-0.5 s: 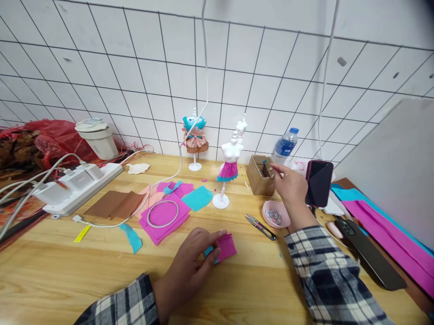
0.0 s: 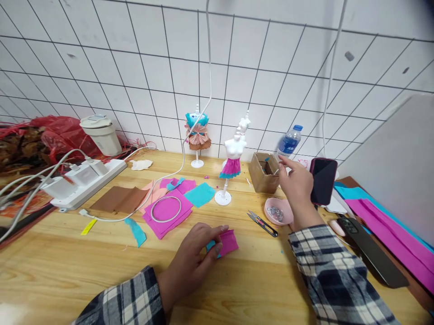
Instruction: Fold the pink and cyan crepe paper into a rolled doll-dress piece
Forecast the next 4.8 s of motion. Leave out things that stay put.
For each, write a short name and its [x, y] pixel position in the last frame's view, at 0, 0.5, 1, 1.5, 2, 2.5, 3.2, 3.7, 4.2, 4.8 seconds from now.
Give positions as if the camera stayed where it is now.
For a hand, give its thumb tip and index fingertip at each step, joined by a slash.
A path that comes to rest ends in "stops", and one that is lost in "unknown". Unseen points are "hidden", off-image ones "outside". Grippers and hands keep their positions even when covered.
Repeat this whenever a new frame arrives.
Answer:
pink and cyan crepe paper piece: [225, 243] [225, 245] [224, 244] [226, 248] [226, 240] [227, 244] [218, 271] [220, 267] [221, 265] [224, 267]
left hand: [217, 247]/[228, 229] [218, 244]/[228, 243] [222, 252]/[233, 251] [223, 249]/[229, 244] [230, 259]/[235, 251] [231, 231]/[229, 230] [227, 258]/[232, 259] [233, 258]/[236, 259] [232, 252]/[236, 251] [232, 252]/[233, 253]
right hand: [282, 166]/[279, 158] [234, 236]/[224, 236] [231, 251]/[232, 249] [233, 247]/[225, 242] [236, 241]/[233, 247] [247, 237]/[239, 232] [249, 256]/[236, 259] [247, 254]/[236, 258] [249, 258]/[234, 255] [239, 250]/[236, 248]

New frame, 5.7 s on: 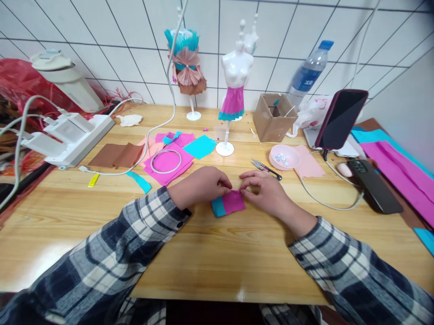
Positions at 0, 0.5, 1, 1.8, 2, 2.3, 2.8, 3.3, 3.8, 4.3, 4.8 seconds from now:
pink and cyan crepe paper piece: [228, 203] [228, 203] [226, 199] [226, 199] [226, 200] [226, 201] [225, 202] [224, 195] [226, 184] [223, 192] [226, 191]
left hand: [229, 192]/[231, 192] [219, 194]/[220, 194] [216, 190]/[217, 194] [219, 192]/[222, 194] [215, 193]/[220, 195] [214, 198]/[218, 199] [217, 195]/[220, 197] [219, 188]/[219, 189] [221, 185]/[223, 185] [224, 195]/[222, 191] [219, 195]/[217, 200]
right hand: [243, 191]/[241, 192] [243, 189]/[240, 191] [243, 189]/[239, 190] [244, 190]/[236, 189] [247, 192]/[236, 194] [253, 195]/[237, 198] [240, 196]/[240, 195] [239, 194]/[239, 182] [240, 191]/[237, 181] [240, 191]/[238, 193] [239, 197]/[236, 193]

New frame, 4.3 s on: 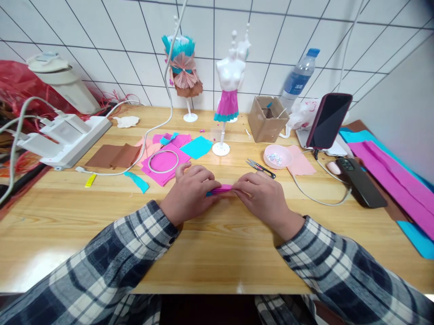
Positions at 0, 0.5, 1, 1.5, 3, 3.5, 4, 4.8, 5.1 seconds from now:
left hand: [220, 192]/[219, 189] [216, 193]/[214, 198] [215, 193]/[215, 197] [216, 190]/[216, 193] [212, 186]/[216, 187] [211, 187]/[214, 191] [214, 185]/[215, 188] [220, 193]/[221, 189] [218, 192]/[220, 194]
right hand: [236, 188]/[234, 190] [235, 194]/[232, 191] [232, 196]/[231, 195] [234, 192]/[233, 194] [227, 197]/[218, 191] [236, 200]/[226, 197] [238, 195]/[232, 184] [238, 192]/[237, 193] [232, 198]/[230, 184]

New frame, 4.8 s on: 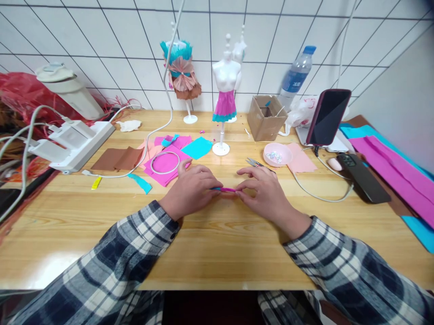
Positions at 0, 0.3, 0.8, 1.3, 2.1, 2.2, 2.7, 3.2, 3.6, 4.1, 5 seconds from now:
pink and cyan crepe paper piece: [226, 190] [226, 193] [226, 198] [227, 202] [229, 204] [228, 203] [226, 205] [227, 204] [226, 204] [228, 203] [228, 200]
left hand: [220, 191]/[222, 188] [218, 191]/[220, 193] [224, 195]/[226, 197] [222, 196]/[223, 197] [224, 199]/[225, 197] [227, 202]/[227, 194] [225, 198]/[226, 199] [224, 198]/[224, 199] [224, 199]/[224, 200] [223, 198]/[224, 194] [219, 197]/[222, 197]
right hand: [238, 191]/[237, 192] [232, 196]/[230, 183] [232, 195]/[231, 195] [236, 196]/[233, 196] [237, 196]/[234, 197] [237, 196]/[234, 197] [233, 196]/[228, 188] [235, 195]/[232, 192] [238, 193]/[234, 190] [239, 194]/[235, 195] [242, 193]/[238, 194]

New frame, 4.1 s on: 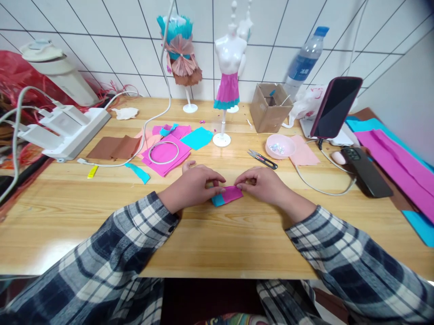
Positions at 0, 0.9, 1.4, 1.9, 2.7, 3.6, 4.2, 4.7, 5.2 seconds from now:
pink and cyan crepe paper piece: [227, 195] [228, 191] [227, 191] [230, 191] [231, 190] [228, 189] [235, 185] stops
left hand: [222, 190]/[224, 186] [219, 188]/[222, 188] [218, 185]/[218, 191] [218, 188]/[217, 195] [217, 189]/[224, 192] [235, 192]/[232, 179] [228, 184]/[230, 185] stops
right hand: [239, 186]/[234, 186] [242, 185]/[238, 186] [243, 186]/[242, 189] [246, 188]/[240, 192] [251, 185]/[239, 185] [243, 185]/[241, 186] [242, 185]/[239, 183] [237, 195]/[237, 177] [245, 185]/[245, 186]

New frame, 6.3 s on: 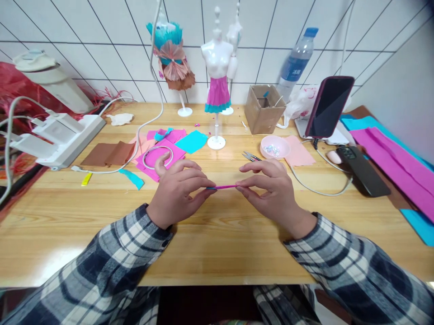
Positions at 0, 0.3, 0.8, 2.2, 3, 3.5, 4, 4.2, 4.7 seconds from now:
pink and cyan crepe paper piece: [223, 188] [223, 188] [224, 189] [210, 182] [217, 189] [218, 186] [219, 188] [219, 188] [211, 188]
left hand: [214, 188]/[213, 188] [212, 189]/[210, 191] [211, 190]/[211, 190] [209, 180]/[207, 183] [214, 184]/[214, 186] [214, 183]/[214, 185] [214, 184]/[216, 187] [215, 185]/[216, 186] [198, 171]/[199, 167]
right hand: [240, 185]/[241, 189] [236, 187]/[237, 189] [228, 201]/[227, 168] [227, 184]/[224, 186] [228, 185]/[227, 187] [229, 188]/[224, 180] [230, 184]/[227, 186] [229, 183]/[228, 185] [237, 176]/[231, 170]

